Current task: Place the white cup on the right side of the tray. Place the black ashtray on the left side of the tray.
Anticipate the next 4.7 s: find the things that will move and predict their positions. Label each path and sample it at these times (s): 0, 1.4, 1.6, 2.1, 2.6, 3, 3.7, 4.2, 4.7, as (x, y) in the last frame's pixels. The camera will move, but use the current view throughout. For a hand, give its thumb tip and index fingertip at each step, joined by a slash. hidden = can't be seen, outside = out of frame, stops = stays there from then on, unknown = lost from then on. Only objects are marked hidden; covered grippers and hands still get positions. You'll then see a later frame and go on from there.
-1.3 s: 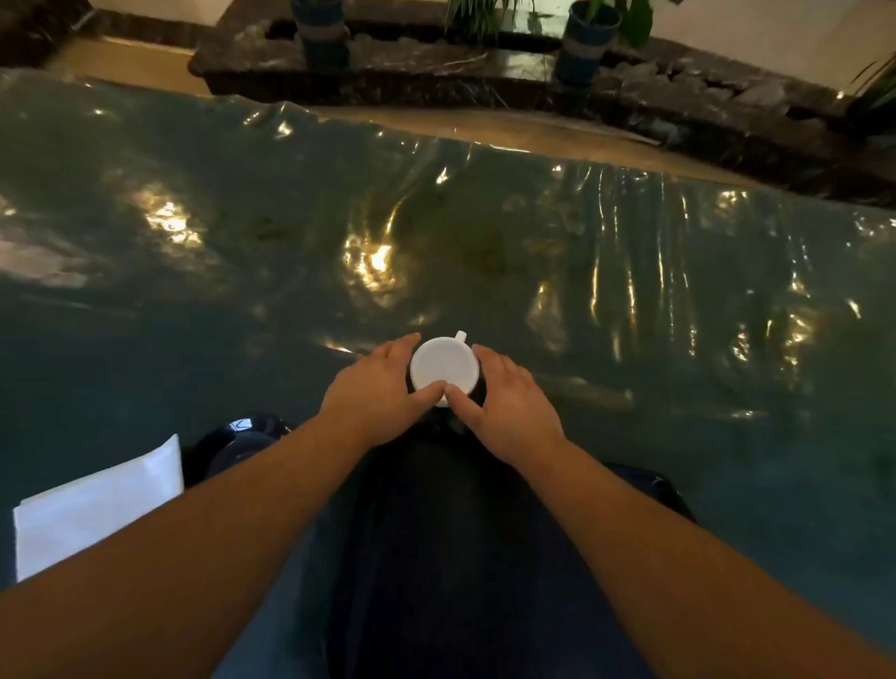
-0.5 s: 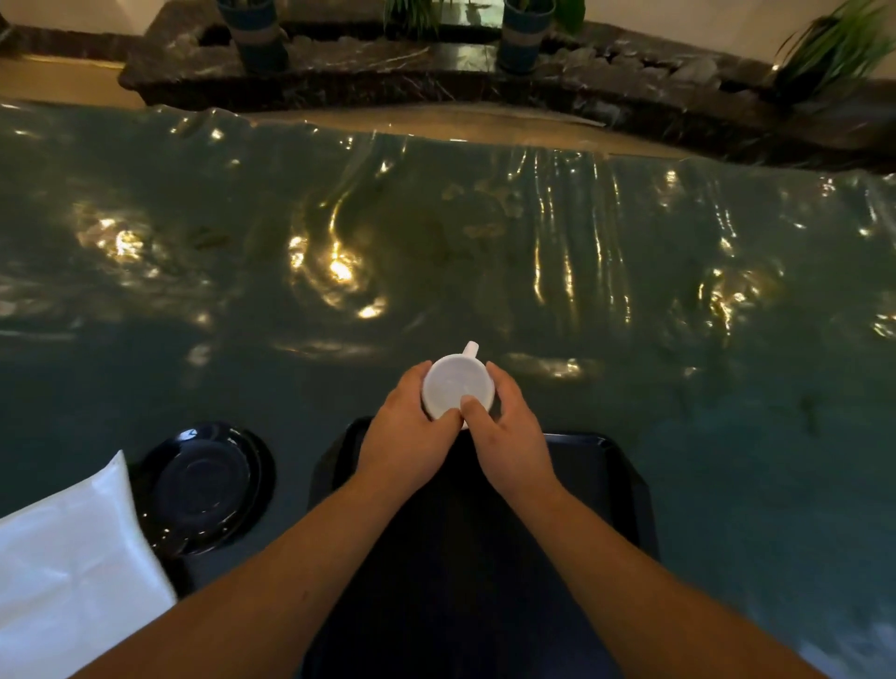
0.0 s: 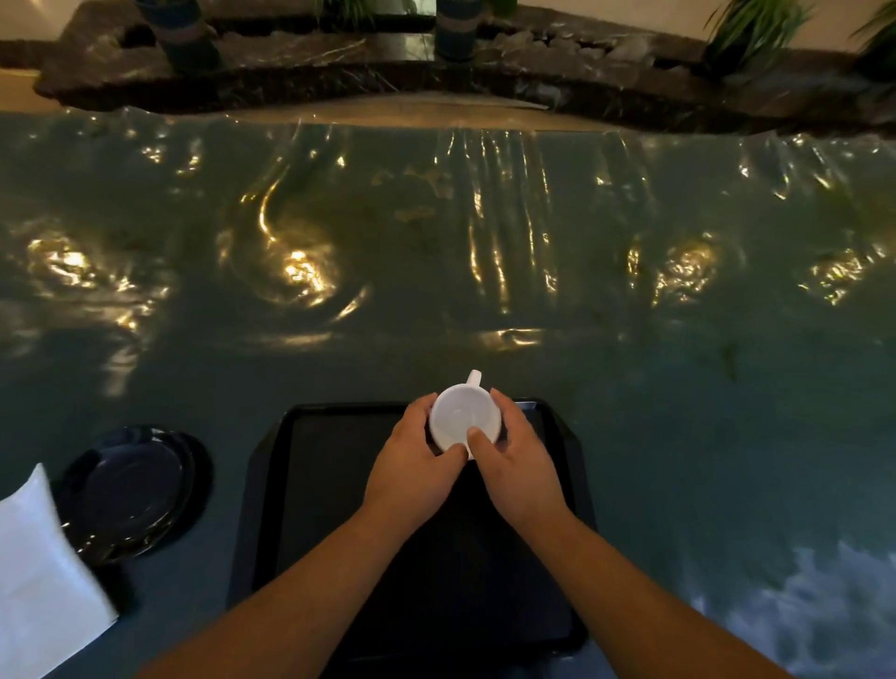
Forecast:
white cup with handle: (465, 419) (522, 440) (526, 437) stops
round glossy black ashtray: (126, 494) (126, 494) (126, 494) (126, 494) (126, 494) (126, 494) (131, 487) (267, 448) (351, 468)
left hand: (468, 444)/(444, 396) (529, 476)/(500, 412) (536, 476)/(506, 411) (506, 450)/(467, 397) (307, 456)/(275, 411) (171, 491)/(120, 441) (88, 502)/(55, 461) (223, 457)/(191, 405) (316, 485)/(293, 429)
right hand: (474, 430)/(484, 391) (523, 477)/(549, 403) (528, 473)/(560, 408) (510, 463)/(528, 393) (324, 469)/(335, 392) (176, 510)/(188, 421) (134, 491)/(159, 424) (276, 459)/(303, 398) (360, 488)/(381, 425)

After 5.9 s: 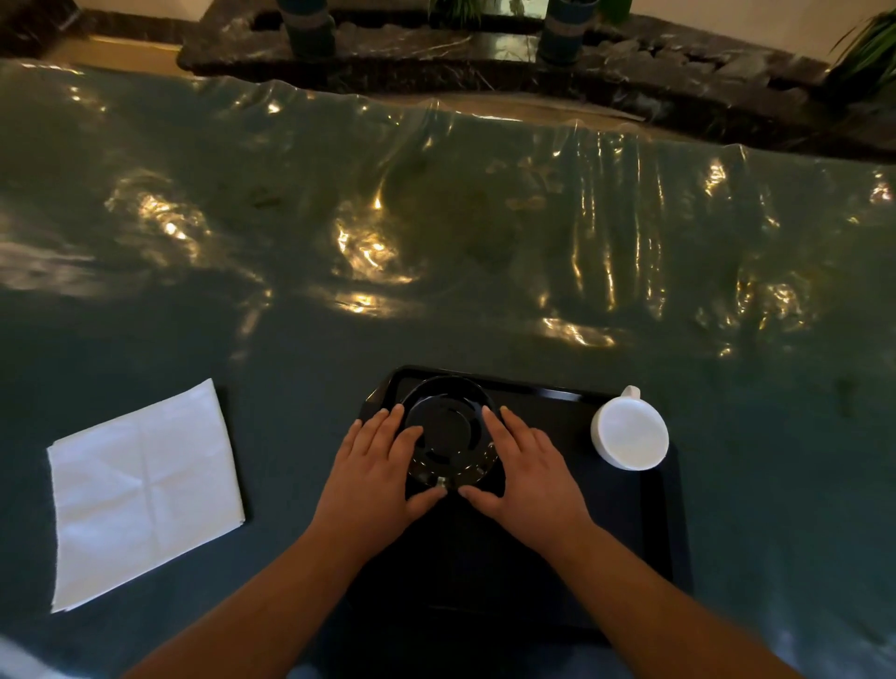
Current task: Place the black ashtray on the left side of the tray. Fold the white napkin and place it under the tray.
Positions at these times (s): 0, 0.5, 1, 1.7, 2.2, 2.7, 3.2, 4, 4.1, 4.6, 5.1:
white cloth napkin: (144, 493) (144, 493) (144, 493) (189, 478) (183, 484) (217, 447) (341, 398) (521, 431) (524, 435) (508, 497) (498, 539)
left hand: (443, 486)/(414, 429) (431, 478)/(405, 421) (317, 443)/(285, 404) (139, 488)/(91, 463) (103, 506)/(49, 507) (121, 461)/(134, 485) (270, 397)/(318, 415) (449, 399)/(462, 396) (446, 393)/(466, 403) (449, 480)/(455, 440) (439, 533)/(433, 493)
right hand: (464, 487)/(491, 403) (454, 483)/(480, 399) (343, 461)/(358, 383) (176, 470)/(207, 412) (181, 465)/(199, 468) (162, 428)/(152, 417) (336, 366)/(315, 353) (622, 419)/(609, 415) (625, 416)/(611, 419) (586, 490)/(584, 465) (576, 543)/(580, 510)

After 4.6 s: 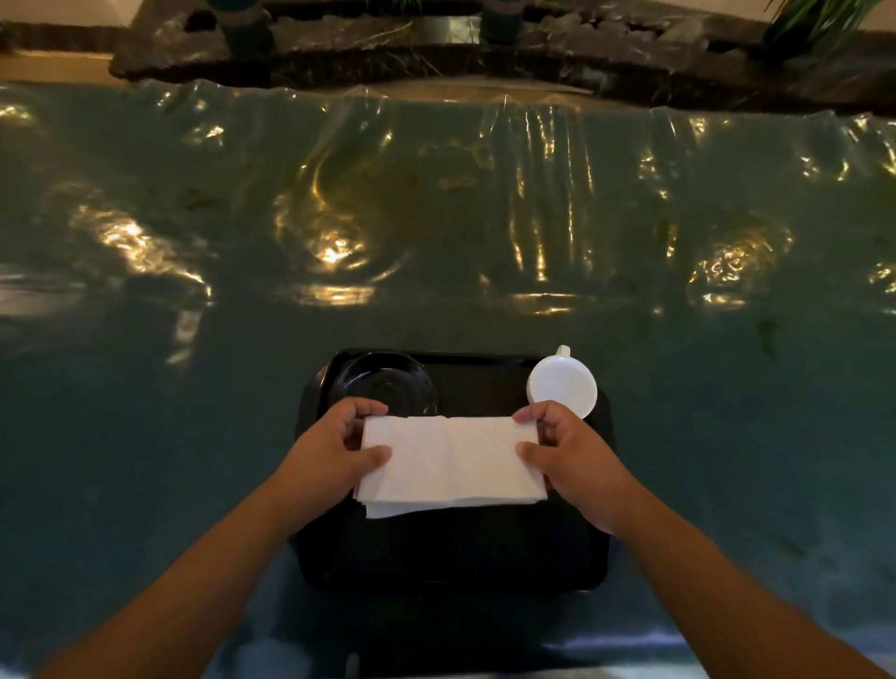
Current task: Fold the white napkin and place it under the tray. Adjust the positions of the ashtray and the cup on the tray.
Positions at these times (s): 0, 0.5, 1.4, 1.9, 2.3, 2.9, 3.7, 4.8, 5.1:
round glossy black ashtray: (384, 393) (384, 393) (384, 393) (384, 393) (384, 393) (384, 393) (384, 406) (426, 403) (431, 403)
white cloth napkin: (451, 462) (448, 504) (445, 508) (444, 527) (445, 526) (437, 531) stops
left hand: (387, 450)/(387, 411) (384, 502)/(377, 465) (404, 536)/(410, 506) (400, 556)/(408, 527) (401, 561)/(408, 529) (378, 502)/(370, 467) (376, 453)/(347, 397) (414, 450)/(384, 393) (420, 448)/(393, 391)
right hand: (519, 446)/(513, 421) (515, 496)/(516, 465) (482, 536)/(470, 506) (482, 563)/(470, 532) (482, 570)/(471, 533) (441, 513)/(438, 453) (399, 473)/(395, 422) (439, 470)/(435, 424) (445, 471)/(441, 424)

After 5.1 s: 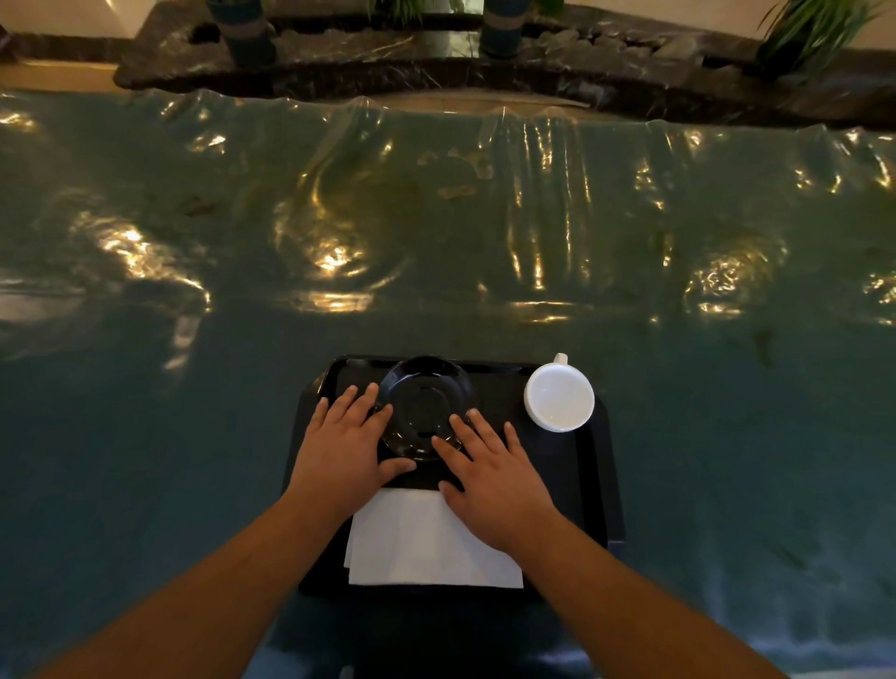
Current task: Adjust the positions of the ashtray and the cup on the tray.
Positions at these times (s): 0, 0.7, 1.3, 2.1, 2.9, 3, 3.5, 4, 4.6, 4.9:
white cup with handle: (559, 398) (559, 398) (559, 398) (560, 394) (564, 392) (560, 390) (563, 383) (555, 384) (540, 382) (527, 382)
round glossy black ashtray: (426, 409) (441, 407) (445, 397) stops
left hand: (414, 453)/(388, 397) (429, 452)/(401, 396) (524, 417)/(513, 361) (551, 403)/(547, 381) (546, 395)/(546, 350) (543, 396)/(541, 353) (546, 412)/(543, 386) (539, 415)/(523, 373) (532, 413)/(512, 369) (518, 410)/(496, 378)
right hand: (439, 477)/(436, 431) (453, 476)/(451, 431) (541, 441)/(554, 390) (571, 408)/(594, 368) (576, 428)/(599, 397) (578, 420)/(601, 388) (581, 399)/(596, 364) (560, 413)/(587, 373) (541, 413)/(572, 373) (528, 413)/(558, 370)

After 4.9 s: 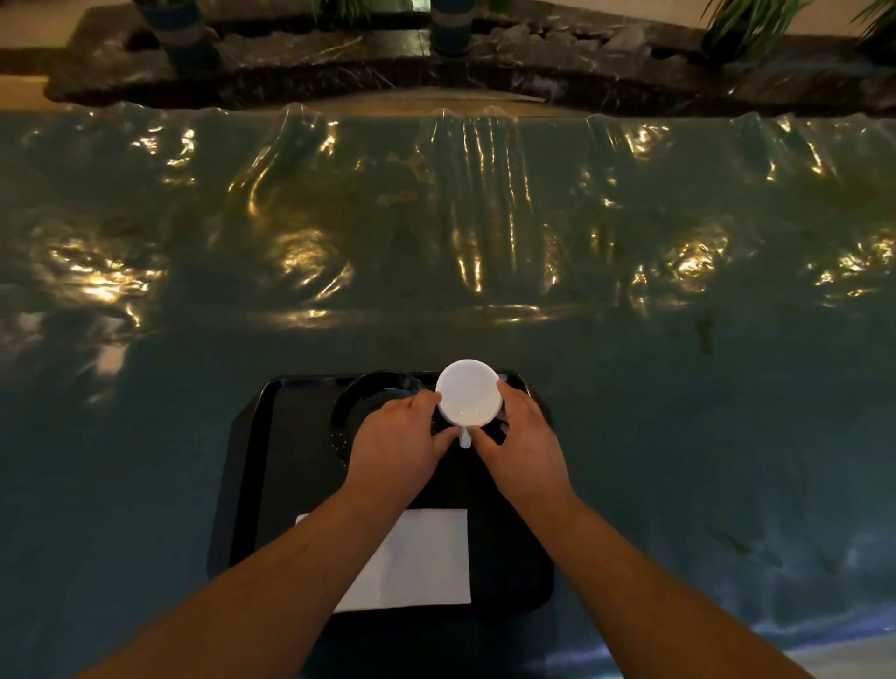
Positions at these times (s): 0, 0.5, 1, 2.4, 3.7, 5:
white cloth napkin: (405, 560) (405, 560) (388, 557) (391, 553) (394, 519) (402, 508)
left hand: (457, 424)/(435, 391) (426, 454)/(415, 435) (351, 584)/(344, 540) (338, 577)/(334, 540) (345, 536)/(339, 501) (353, 521)/(342, 484)
right hand: (468, 426)/(498, 379) (467, 456)/(479, 414) (420, 595)/(418, 536) (441, 577)/(438, 523) (443, 532)/(442, 479) (453, 511)/(459, 475)

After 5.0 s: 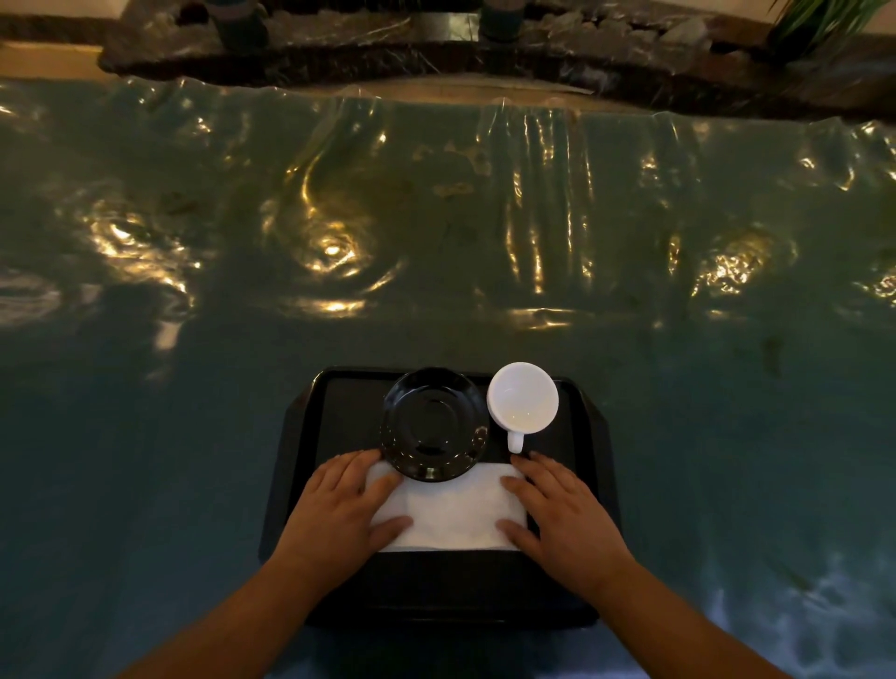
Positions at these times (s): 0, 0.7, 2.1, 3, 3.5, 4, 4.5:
white cup with handle: (522, 398) (515, 396) (511, 396) stops
left hand: (402, 518)/(390, 480) (393, 518)/(378, 486) (409, 521)/(376, 480) (429, 477)/(385, 390) (419, 482)/(384, 390) (417, 534)/(411, 515) (390, 534)/(392, 510)
right hand: (504, 518)/(510, 481) (502, 417)/(538, 362) (497, 539)/(505, 494) (484, 424)/(514, 353) (482, 421)/(509, 349) (499, 531)/(491, 491) (486, 533)/(478, 494)

